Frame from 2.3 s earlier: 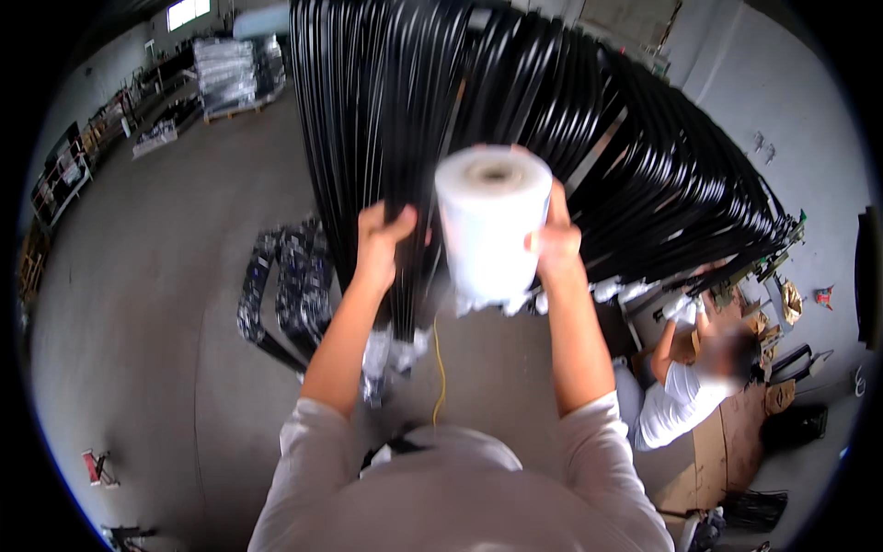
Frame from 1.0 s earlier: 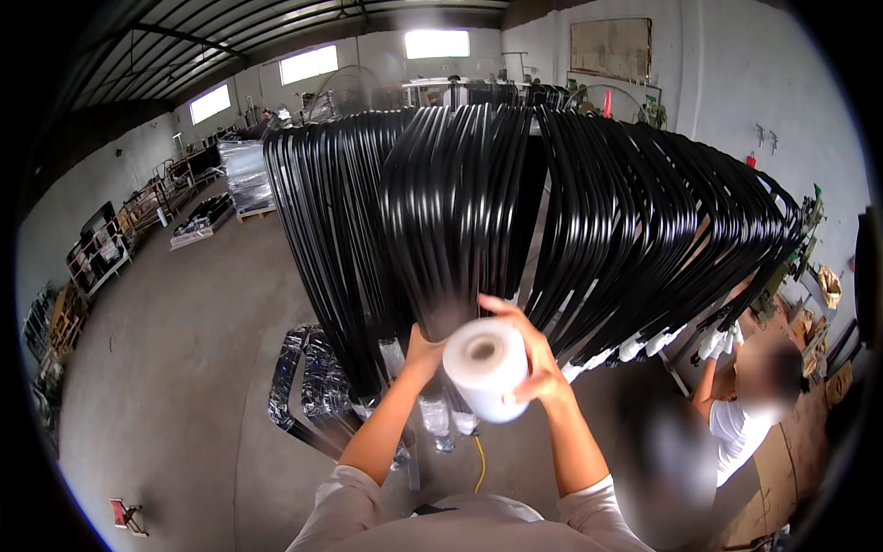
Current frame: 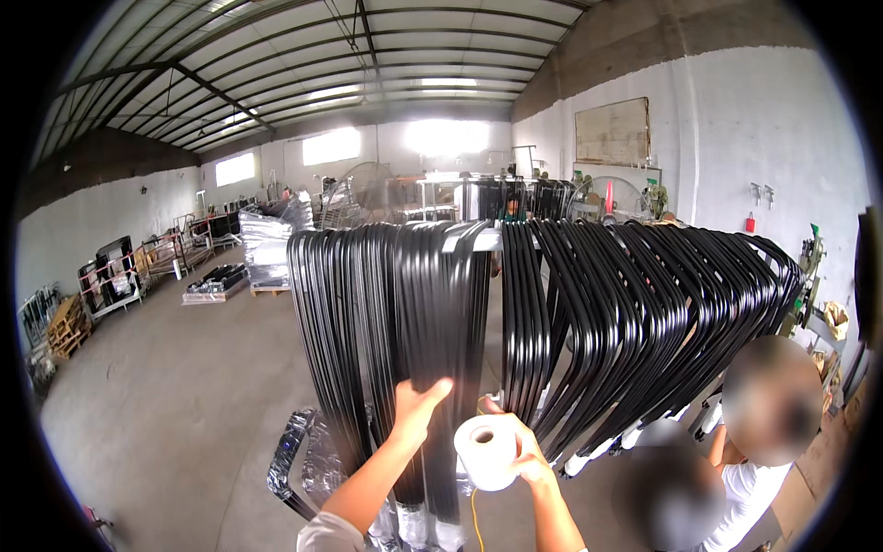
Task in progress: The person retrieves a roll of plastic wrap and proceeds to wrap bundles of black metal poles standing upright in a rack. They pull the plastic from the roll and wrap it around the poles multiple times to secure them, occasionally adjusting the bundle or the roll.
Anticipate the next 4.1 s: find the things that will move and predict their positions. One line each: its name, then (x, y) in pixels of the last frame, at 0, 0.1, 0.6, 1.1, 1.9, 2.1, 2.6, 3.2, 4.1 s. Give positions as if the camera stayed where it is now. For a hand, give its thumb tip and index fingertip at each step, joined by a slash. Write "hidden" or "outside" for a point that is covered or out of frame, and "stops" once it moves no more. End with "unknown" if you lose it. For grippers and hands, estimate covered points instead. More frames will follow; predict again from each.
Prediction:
roll of plastic wrap: (487, 451) (491, 451) (491, 455) (546, 515) (530, 522) (527, 528) (493, 533) (485, 519) (472, 503)
bundle of black metal poles: (441, 352) (447, 344) (457, 348) (461, 399) stops
left hand: (448, 382)/(445, 376) (458, 367)/(454, 363) (471, 313)/(460, 332) (447, 495)/(438, 467) (485, 537)/(501, 527) (484, 544)/(495, 536) (455, 525)/(445, 527) (455, 519)/(460, 520) (449, 503)/(447, 481)
right hand: (503, 469)/(486, 419) (505, 466)/(488, 417) (512, 471)/(487, 423) (583, 511)/(543, 486) (557, 509)/(508, 505) (552, 513)/(504, 510) (493, 549)/(496, 518) (488, 529)/(490, 504) (481, 514)/(470, 492)

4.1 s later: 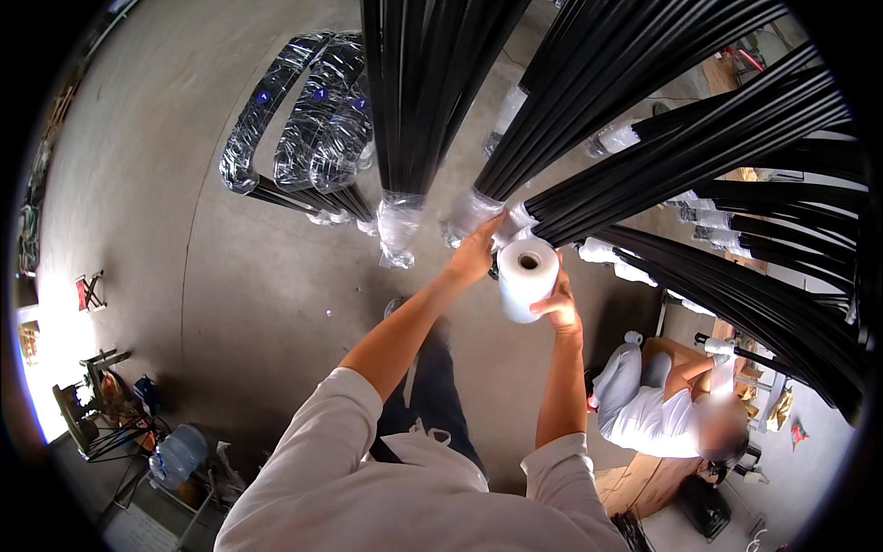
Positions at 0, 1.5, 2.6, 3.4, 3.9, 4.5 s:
roll of plastic wrap: (528, 279) (554, 307) hidden (533, 310) (489, 355) (429, 411)
bundle of black metal poles: (676, 152) (669, 148) (660, 262) (684, 236) (735, 239) (723, 238)
left hand: (488, 245)/(501, 210) (500, 239)/(496, 244) (496, 344)/(492, 352) (512, 352)/(541, 287) (521, 369)/(551, 324) (382, 437)/(451, 371)
right hand: (535, 310)/(529, 254) (549, 320)/(576, 290) (536, 387)/(548, 315) (575, 378)/(605, 342) (502, 423)/(525, 386) (508, 405)/(529, 375)

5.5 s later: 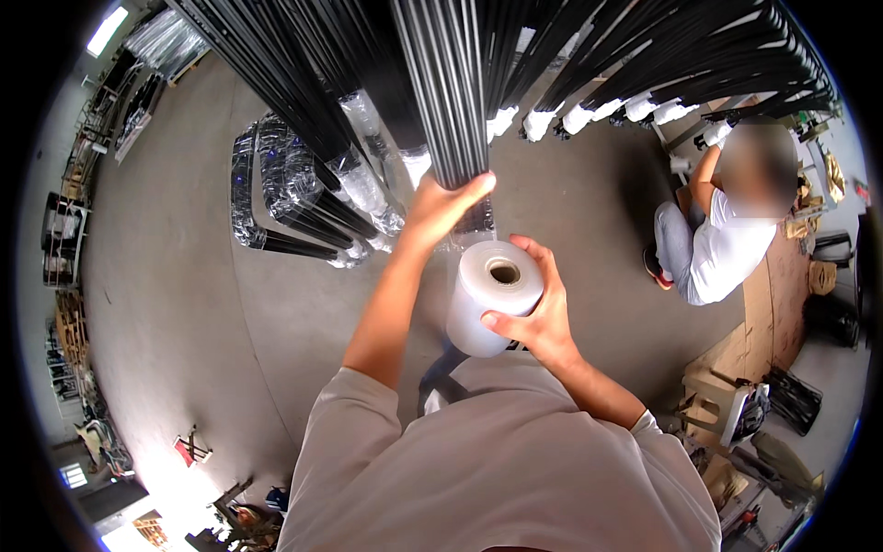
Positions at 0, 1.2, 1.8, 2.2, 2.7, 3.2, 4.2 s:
roll of plastic wrap: (494, 295) (396, 299) (471, 323) (570, 261) (407, 286) (412, 331) (525, 260)
bundle of black metal poles: (444, 90) (453, 129) (453, 129) (452, 131) (450, 151) (450, 151) (465, 169)
left hand: (490, 178)/(476, 176) (418, 319)/(385, 288) (428, 300)/(415, 258) (476, 250)/(477, 234) (428, 301)/(387, 271) (439, 348)/(390, 326) (490, 282)/(480, 250)
right hand: (485, 318)/(518, 241) (439, 212)/(412, 218) (454, 363)/(490, 279) (558, 264)/(587, 224) (426, 253)/(395, 254) (485, 285)/(466, 281) (519, 269)/(529, 237)

